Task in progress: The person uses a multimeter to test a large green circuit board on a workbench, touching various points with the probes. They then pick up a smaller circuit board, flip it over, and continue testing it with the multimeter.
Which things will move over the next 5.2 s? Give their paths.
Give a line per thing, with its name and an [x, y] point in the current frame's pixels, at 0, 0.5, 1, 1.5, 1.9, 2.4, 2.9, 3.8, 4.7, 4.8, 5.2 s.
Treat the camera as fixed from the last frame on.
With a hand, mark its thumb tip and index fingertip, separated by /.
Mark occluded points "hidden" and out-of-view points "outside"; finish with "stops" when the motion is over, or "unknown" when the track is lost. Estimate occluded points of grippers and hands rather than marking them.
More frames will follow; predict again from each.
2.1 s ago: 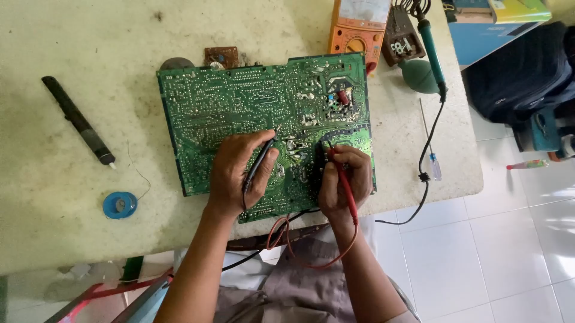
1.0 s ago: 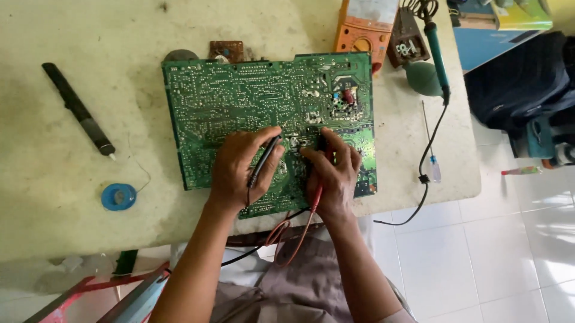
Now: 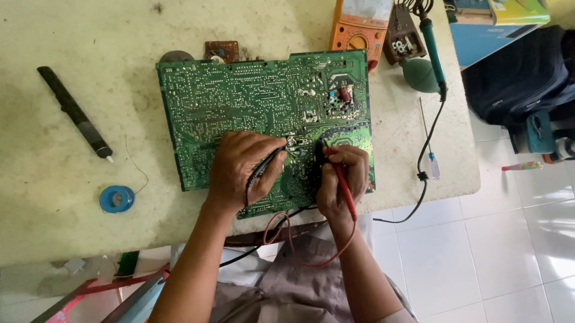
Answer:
red multimeter probe: [343, 183] [335, 180] [334, 180] [334, 180] [341, 188] [339, 188] [339, 188] [328, 191] [335, 190] [333, 187] [325, 183]
left hand: [282, 155]/[286, 144] [285, 158]/[289, 149] [287, 157]/[289, 149] [287, 156]/[289, 149] [284, 164]/[286, 157] [286, 167]/[286, 161] [287, 165]/[287, 160] [292, 158]/[293, 154] [289, 156]/[291, 149] [287, 146]/[291, 141] [289, 147]/[292, 141]
right hand: [330, 164]/[332, 162] [315, 160]/[320, 162] [316, 159]/[320, 162] [316, 159]/[320, 163] [320, 165]/[324, 168] [318, 166]/[322, 169] [320, 167]/[322, 170] [306, 171]/[310, 172] [311, 168]/[315, 170] [310, 165]/[313, 166] [304, 162]/[306, 165]

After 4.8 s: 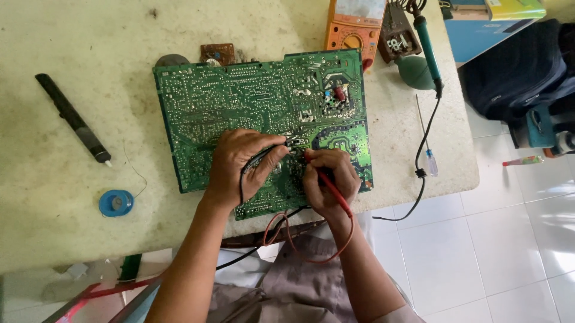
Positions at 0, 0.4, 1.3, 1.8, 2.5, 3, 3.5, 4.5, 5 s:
black multimeter probe: [267, 151] [270, 152] [273, 152] [272, 156] [94, 119] hidden hidden [377, 294] [414, 308]
red multimeter probe: [331, 186] [322, 183] [321, 184] [322, 193] [397, 160] [380, 138] [391, 140] [406, 122] [393, 152]
large green circuit board: [263, 130] [263, 130] [263, 130] [263, 130] [263, 130] [263, 130] [263, 135] [272, 142] [266, 141]
left hand: [283, 146]/[287, 141] [285, 147]/[289, 141] [290, 148]/[292, 142] [290, 154]/[291, 149] [86, 90]/[82, 77] outside/[92, 299] outside/[293, 320] [406, 316]/[385, 260] [423, 295]/[413, 287]
right hand: [307, 164]/[310, 166] [300, 161]/[303, 164] [300, 163]/[301, 163] [300, 167]/[302, 169] [388, 127]/[381, 117] [372, 114]/[367, 109] [382, 111]/[364, 121] [368, 103]/[389, 138] [373, 133]/[374, 144]

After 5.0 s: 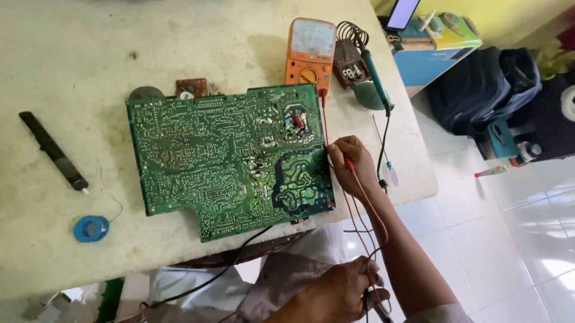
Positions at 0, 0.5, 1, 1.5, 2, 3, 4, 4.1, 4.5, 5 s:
black multimeter probe: [379, 308] [368, 298] [121, 178] [107, 94] [119, 110] [128, 113] [137, 114] stops
red multimeter probe: [349, 163] [345, 166] [356, 162] [355, 165] [356, 153] [349, 166] stops
left hand: [385, 294]/[378, 289] [370, 285]/[360, 278] [146, 164]/[142, 149] [120, 87]/[113, 65] [135, 109]/[131, 97] [149, 106]/[149, 98] [156, 105]/[155, 101] stops
right hand: [329, 148]/[332, 158] [339, 155]/[335, 151] [344, 149]/[336, 141] [351, 136]/[344, 140] [346, 138]/[347, 127] [339, 154]/[339, 140] stops

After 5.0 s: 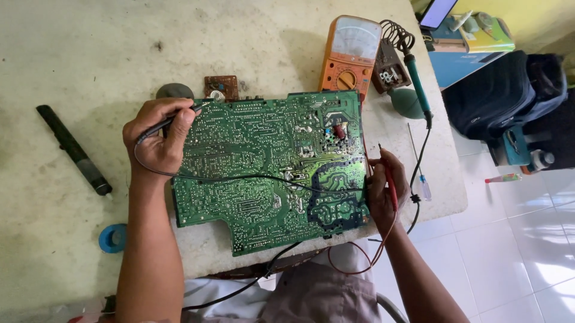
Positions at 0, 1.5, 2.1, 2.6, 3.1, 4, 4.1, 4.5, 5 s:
black multimeter probe: [173, 118] [174, 118] [172, 120] [176, 123] [174, 122] [160, 119] [143, 110] [148, 114] [152, 113]
red multimeter probe: [390, 179] [389, 179] [402, 175] [354, 190] [348, 186] stops
left hand: [191, 109]/[191, 104] [192, 109]/[191, 104] [193, 109]/[192, 104] [192, 112]/[189, 105] [190, 113]/[188, 104] [175, 106]/[174, 99] [158, 103]/[156, 93] [167, 103]/[172, 99] [174, 105]/[180, 104]
right hand: [379, 166]/[379, 152] [379, 166]/[380, 152] [393, 160]/[394, 145] [339, 170]/[338, 161] [332, 168]/[330, 159] [328, 167]/[327, 159] stops

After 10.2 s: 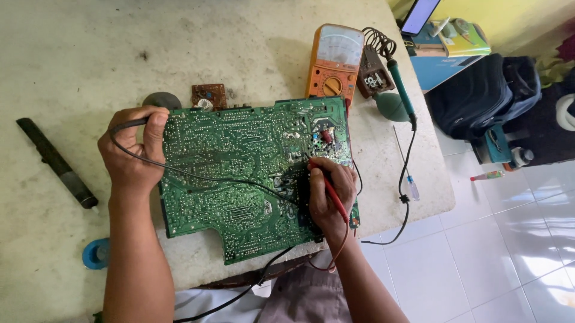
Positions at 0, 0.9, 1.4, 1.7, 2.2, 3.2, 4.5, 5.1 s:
red multimeter probe: [331, 190] [330, 189] [330, 190] [330, 190] [334, 195] [335, 197] [336, 198] [331, 204]
right hand: [316, 171]/[311, 163] [317, 170]/[311, 162] [316, 171]/[310, 163] [317, 171]/[310, 163] [320, 176]/[313, 170] [319, 177]/[313, 173] stops

